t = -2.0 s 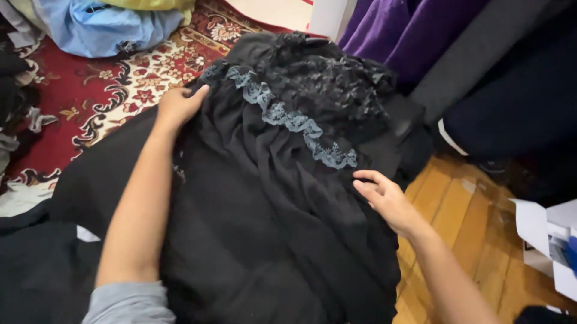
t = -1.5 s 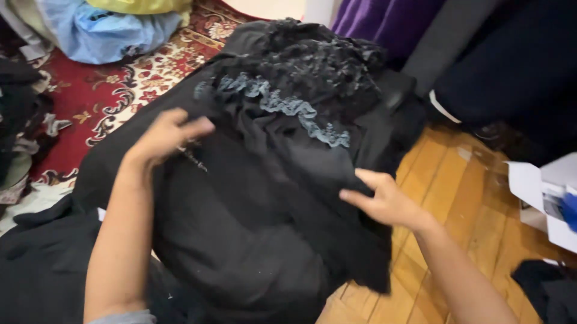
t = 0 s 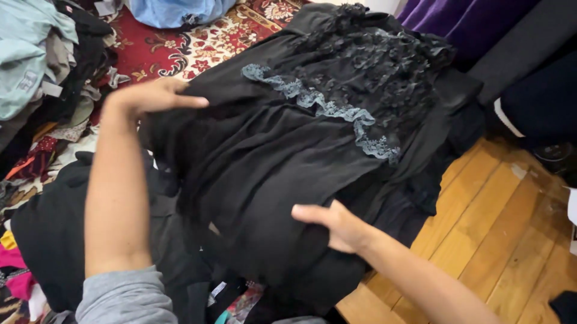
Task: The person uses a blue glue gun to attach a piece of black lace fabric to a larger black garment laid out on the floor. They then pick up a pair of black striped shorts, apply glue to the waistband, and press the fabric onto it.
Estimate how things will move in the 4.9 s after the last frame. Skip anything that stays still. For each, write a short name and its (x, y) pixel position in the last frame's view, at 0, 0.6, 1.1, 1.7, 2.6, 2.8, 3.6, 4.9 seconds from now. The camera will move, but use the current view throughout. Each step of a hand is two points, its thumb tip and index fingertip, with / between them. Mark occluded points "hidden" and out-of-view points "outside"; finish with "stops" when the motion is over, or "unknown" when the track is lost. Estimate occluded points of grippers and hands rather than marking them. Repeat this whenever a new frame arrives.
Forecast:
black dress with blue lace trim: (311, 121) (324, 122) (324, 120) (319, 125) (320, 140) (318, 138) (321, 117) (322, 118)
left hand: (203, 104)/(185, 94) (279, 63)/(262, 59) (286, 33)/(279, 34) (307, 27)/(302, 18) (336, 15)/outside (335, 22)/(330, 12) (266, 52)/(253, 50) (237, 163)/(230, 161)
right hand: (292, 212)/(285, 195) (385, 152)/(394, 148) (400, 120)/(412, 123) (446, 92)/(448, 93) (438, 75)/(448, 62) (431, 77)/(446, 65) (399, 143)/(406, 135) (327, 201)/(327, 200)

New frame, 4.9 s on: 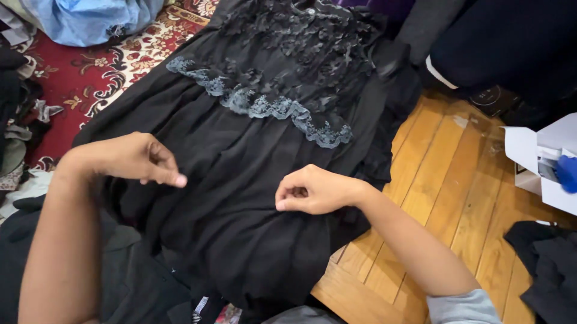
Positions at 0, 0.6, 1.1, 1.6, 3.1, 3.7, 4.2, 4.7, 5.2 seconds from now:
black dress with blue lace trim: (257, 121) (265, 122) (259, 119) (268, 115) (264, 141) (256, 123) (255, 121) (273, 131) (284, 134)
left hand: (180, 188)/(173, 187) (250, 128)/(244, 92) (235, 87)/(223, 67) (284, 67)/(272, 38) (308, 126)/(304, 94) (327, 126)/(340, 108) (342, 133)/(352, 111) (304, 18)/(295, 12) (302, 14)/(288, 7)
right hand: (279, 206)/(280, 205) (314, 140)/(318, 115) (309, 126)/(323, 118) (319, 78)/(340, 51) (330, 123)/(337, 112) (358, 42)/(370, 51) (386, 47)/(390, 53) (346, 44)/(353, 43) (352, 33)/(371, 28)

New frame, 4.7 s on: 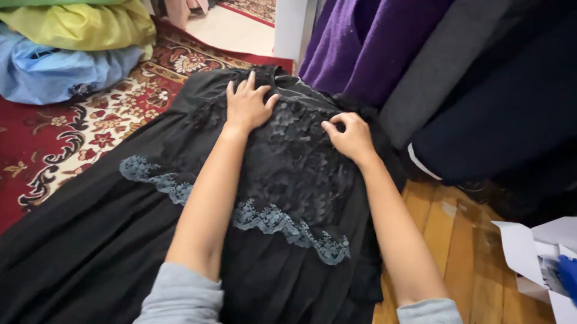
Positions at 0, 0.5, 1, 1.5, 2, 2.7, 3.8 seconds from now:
black dress with blue lace trim: (245, 216) (259, 215) (262, 219) (247, 215) (241, 210) (247, 206) (230, 231)
left hand: (279, 96)/(270, 88) (277, 90)/(263, 80) (290, 88)/(273, 82) (278, 82)/(270, 87) (171, 134)/(159, 134) (185, 133)/(169, 137) (229, 189)/(228, 171)
right hand: (325, 124)/(332, 122) (331, 112)/(350, 104) (336, 112)/(351, 111) (342, 116)/(355, 117) (350, 172)/(357, 179) (328, 229)/(338, 215) (283, 263)/(282, 249)

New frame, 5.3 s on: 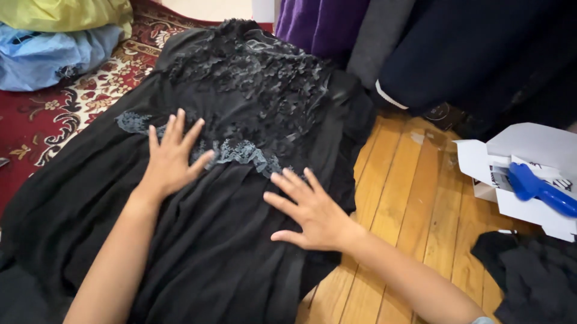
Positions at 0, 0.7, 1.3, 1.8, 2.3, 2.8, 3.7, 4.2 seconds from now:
black dress with blue lace trim: (225, 169) (219, 172) (213, 161) stops
left hand: (212, 156)/(202, 122) (216, 256)/(213, 204) (333, 144)/(329, 111) (405, 164)/(412, 134) (563, 265)/outside outside (539, 265)/(531, 252) outside
right hand: (271, 241)/(265, 196) (281, 309)/(281, 279) (318, 278)/(313, 257) (437, 226)/(443, 208) outside outside outside outside

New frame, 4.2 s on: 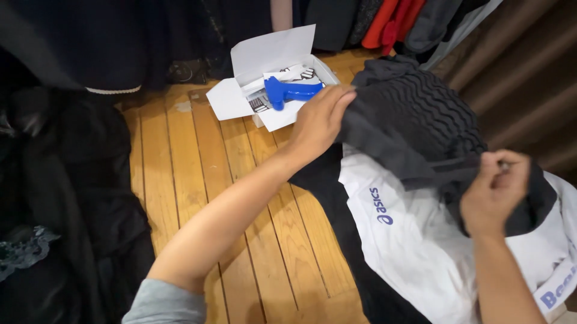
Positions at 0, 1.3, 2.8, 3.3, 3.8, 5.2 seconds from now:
dark gray and black striped garment: (419, 131) (242, 176) (279, 200) (274, 202) (265, 199) (250, 171)
left hand: (350, 97)/(357, 93) outside (198, 190)/(200, 184) (186, 166)/(186, 151) (172, 187)/(191, 157) outside/(3, 113)
right hand: (494, 155)/(493, 159) (211, 112)/(222, 95) (232, 183)/(224, 170) (260, 144)/(258, 139) (265, 156)/(238, 137) (323, 122)/(301, 106)

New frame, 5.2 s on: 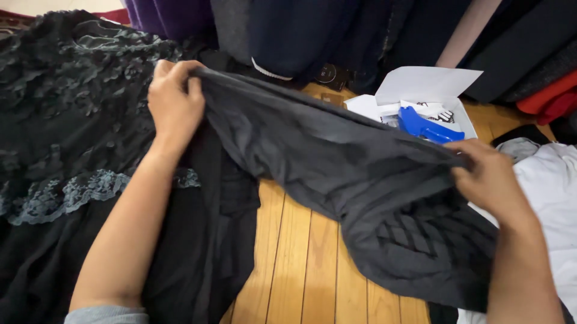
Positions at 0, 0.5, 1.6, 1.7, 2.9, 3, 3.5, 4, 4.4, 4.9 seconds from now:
dark gray and black striped garment: (379, 193) (355, 206) (344, 205) (346, 205) (337, 238) (336, 237) (334, 243) (338, 240) (337, 245) (335, 247)
left hand: (192, 79)/(204, 68) (188, 80)/(199, 65) (258, 127)/(255, 131) (260, 130)/(258, 131) (234, 158)/(248, 166) (254, 171)/(253, 181) (267, 237)/(288, 195) (320, 182)/(322, 162) (325, 192)/(328, 185) (316, 179)/(304, 176)
right hand: (463, 173)/(444, 148) (340, 267)/(322, 242) (446, 270)/(449, 255) (437, 266)/(444, 248) (402, 285)/(422, 275) (385, 244)/(402, 248) (364, 244)/(378, 214) (365, 189)/(362, 172) (360, 191)/(351, 172) (362, 191)/(370, 199)

